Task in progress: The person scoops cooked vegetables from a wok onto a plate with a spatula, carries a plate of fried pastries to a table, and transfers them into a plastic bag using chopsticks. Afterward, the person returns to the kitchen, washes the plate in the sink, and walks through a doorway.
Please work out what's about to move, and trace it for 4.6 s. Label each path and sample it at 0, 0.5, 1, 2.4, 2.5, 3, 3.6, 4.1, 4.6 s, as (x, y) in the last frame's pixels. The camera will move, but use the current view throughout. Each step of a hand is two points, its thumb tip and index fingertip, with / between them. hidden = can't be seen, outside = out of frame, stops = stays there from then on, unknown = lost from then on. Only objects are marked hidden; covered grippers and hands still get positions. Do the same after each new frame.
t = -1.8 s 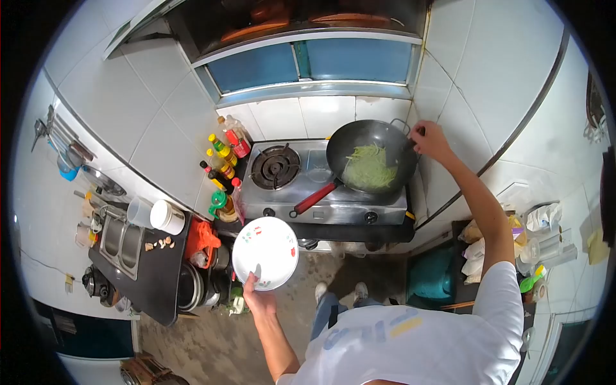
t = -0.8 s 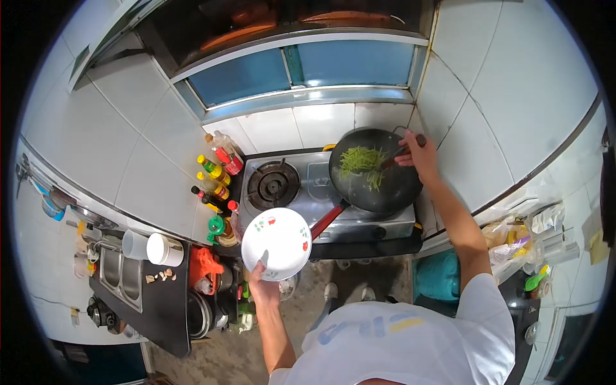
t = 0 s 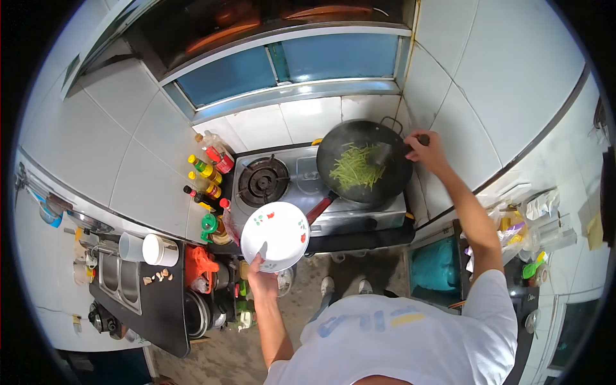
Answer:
white plate with red flower pattern: (275, 237) (272, 247) (272, 241) (347, 150) (355, 143) (285, 157) (240, 272) (245, 261) (251, 260)
metal spatula with wooden handle: (401, 147) (377, 165) (384, 172) (404, 183) (404, 180) (416, 166) (377, 142) (404, 151) (395, 162)
green beans: (356, 167) (349, 169) (358, 168) (419, 187) (419, 187) (419, 187) (369, 167) (356, 174) (343, 177)
left hand: (259, 255)/(262, 244) (255, 266)/(258, 256) (256, 261)/(258, 250) (333, 163)/(327, 152) (341, 157)/(336, 145) (279, 168)/(276, 154) (242, 293)/(234, 282) (244, 283)/(240, 272) (250, 284)/(244, 271)
right hand: (410, 137)/(409, 141) (383, 169)/(382, 166) (389, 206)/(389, 202) (437, 199)/(433, 196) (434, 195)/(431, 193) (415, 163)/(419, 162) (388, 124)/(386, 128) (411, 143)/(413, 145) (404, 161)/(404, 159)

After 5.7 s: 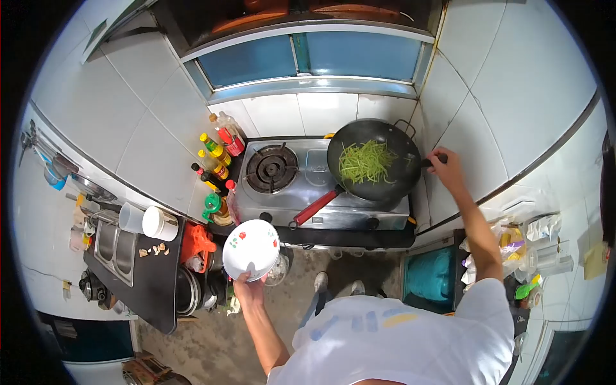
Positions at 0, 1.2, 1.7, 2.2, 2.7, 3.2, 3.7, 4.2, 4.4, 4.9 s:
metal spatula with wooden handle: (423, 163) (401, 154) (394, 152) (405, 157) (392, 153) (403, 150) (396, 159) (396, 166) (391, 143) (417, 150)
green beans: (366, 162) (364, 160) (357, 152) (362, 167) (357, 157) (366, 168) (370, 170) (362, 171) (361, 162) (361, 167)
right hand: (431, 156)/(431, 157) (409, 144)/(408, 145) (400, 159)/(401, 156) (411, 156)/(410, 157) (398, 130)/(398, 138) (415, 138)/(414, 142) (400, 166)/(400, 163) (410, 137)/(405, 147) (403, 118)/(400, 127) (419, 138)/(419, 144)

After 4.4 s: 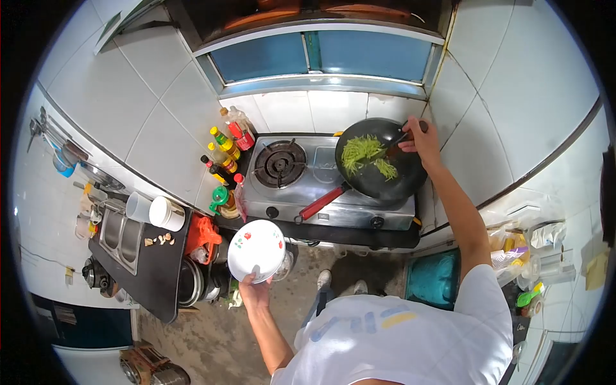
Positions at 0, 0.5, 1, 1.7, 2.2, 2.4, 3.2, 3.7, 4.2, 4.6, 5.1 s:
white plate with red flower pattern: (256, 251) (257, 247) (253, 256) (259, 250) (258, 263) (258, 266) (247, 252) (239, 224) (245, 247) (246, 254) (248, 255)
metal spatula with wooden handle: (398, 141) (423, 149) (390, 136) (390, 191) (394, 160) (386, 175) (375, 150) (386, 171) (414, 175) (384, 163) (418, 161)
green beans: (365, 155) (367, 157) (361, 153) (379, 166) (375, 165) (375, 168) (385, 173) (378, 163) (376, 164) (364, 164) (374, 162)
left hand: (253, 274)/(247, 261) (252, 269)/(250, 257) (249, 277)/(247, 265) (253, 271)/(251, 258) (255, 286)/(251, 274) (256, 289)/(251, 276) (242, 273)/(240, 261) (231, 244)/(231, 231) (239, 267)/(237, 255) (242, 276)/(239, 265) (244, 276)/(242, 264)
right hand: (411, 117)/(407, 126) (426, 138)/(426, 144) (390, 120)/(390, 125) (397, 232)/(397, 225) (402, 194)/(400, 188) (400, 211)/(396, 206) (379, 150)/(377, 153) (395, 177)/(392, 174) (431, 163)/(427, 165) (396, 161)/(394, 164) (424, 142)/(424, 147)

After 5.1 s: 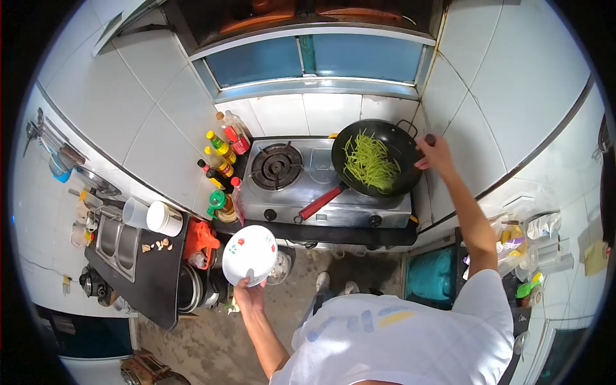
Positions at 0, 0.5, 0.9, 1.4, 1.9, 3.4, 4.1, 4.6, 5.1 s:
white plate with red flower pattern: (249, 256) (253, 261) (250, 267) (225, 274) (135, 256) (189, 248) (263, 220) (278, 198) (281, 195)
metal spatula with wooden handle: (413, 158) (409, 151) (386, 161) (385, 199) (388, 189) (388, 189) (388, 189) (388, 189) (383, 180)
green beans: (370, 162) (363, 155) (358, 172) (368, 163) stops
left hand: (246, 277)/(243, 266) (249, 283)/(245, 272) (249, 290)/(245, 280) (226, 297)/(222, 285) (131, 274)/(133, 266) (179, 256)/(182, 248) (251, 227)/(254, 222) (263, 203)/(266, 199) (263, 199)/(268, 197)
right hand: (419, 139)/(419, 144) (418, 153)/(416, 152) (411, 178)/(409, 174) (395, 239)/(392, 234) (343, 238)/(339, 223) (348, 270)/(353, 268) (387, 214)/(382, 199) (371, 227)/(375, 228) (391, 214)/(384, 211)

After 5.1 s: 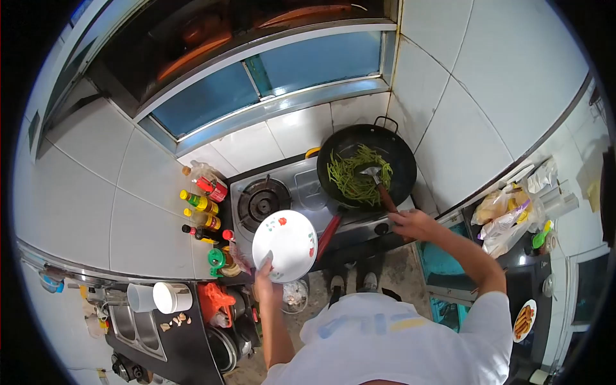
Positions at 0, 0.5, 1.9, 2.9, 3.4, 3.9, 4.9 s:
white plate with red flower pattern: (285, 246) (280, 245) (295, 247) (333, 206) (355, 162) (356, 154) (341, 166)
metal spatula with wooden handle: (384, 194) (414, 167) (418, 160) (408, 175) (414, 167) (418, 171) (426, 164)
green beans: (357, 175) (358, 174) (354, 184) (359, 167) (365, 149) (356, 151) (340, 165)
left hand: (268, 259)/(272, 252) (263, 256)/(266, 249) (275, 263)/(280, 256) (312, 202)/(318, 204) (337, 164)/(344, 170) (332, 168)/(343, 160) (311, 178)/(327, 172)
right hand: (403, 229)/(396, 228) (412, 137)/(417, 153) (432, 151)/(427, 149) (447, 179)/(440, 176) (464, 194)/(457, 187) (449, 214)/(446, 208) (457, 180)/(452, 175)

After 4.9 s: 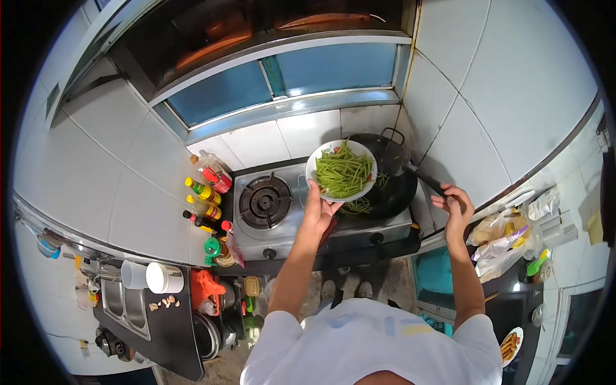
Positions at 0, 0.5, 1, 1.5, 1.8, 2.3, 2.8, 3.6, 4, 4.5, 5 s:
white plate with red flower pattern: (341, 171) (319, 200) (289, 221) (294, 216) (300, 214) (320, 196) (342, 179) (336, 182) (337, 183) (347, 188) (322, 180)
metal spatula with wooden handle: (424, 178) (410, 161) (365, 177) (420, 185) (378, 185) (404, 171) (394, 191) (400, 183) (412, 186) (378, 212) (419, 198)
green beans: (343, 171) (322, 201) (291, 221) (295, 217) (301, 213) (322, 196) (343, 179) (338, 183) (338, 183) (344, 191) (323, 181)
left hand: (311, 180)/(327, 176) (283, 210)/(304, 202) (256, 239)/(275, 227) (265, 234)/(282, 223) (270, 229)/(287, 219) (294, 205)/(308, 199) (317, 190)/(332, 183) (311, 195)/(325, 186) (309, 197)/(322, 186) (319, 199)/(330, 190) (300, 196)/(308, 187)
right hand: (453, 197)/(448, 192) (414, 148)/(414, 150) (380, 196)/(378, 194) (440, 163)/(433, 170) (411, 190)/(406, 190) (459, 191)/(450, 188) (436, 235)/(433, 232) (432, 244)/(432, 241) (448, 244)/(446, 238) (403, 268)/(400, 269) (464, 246)/(458, 243)

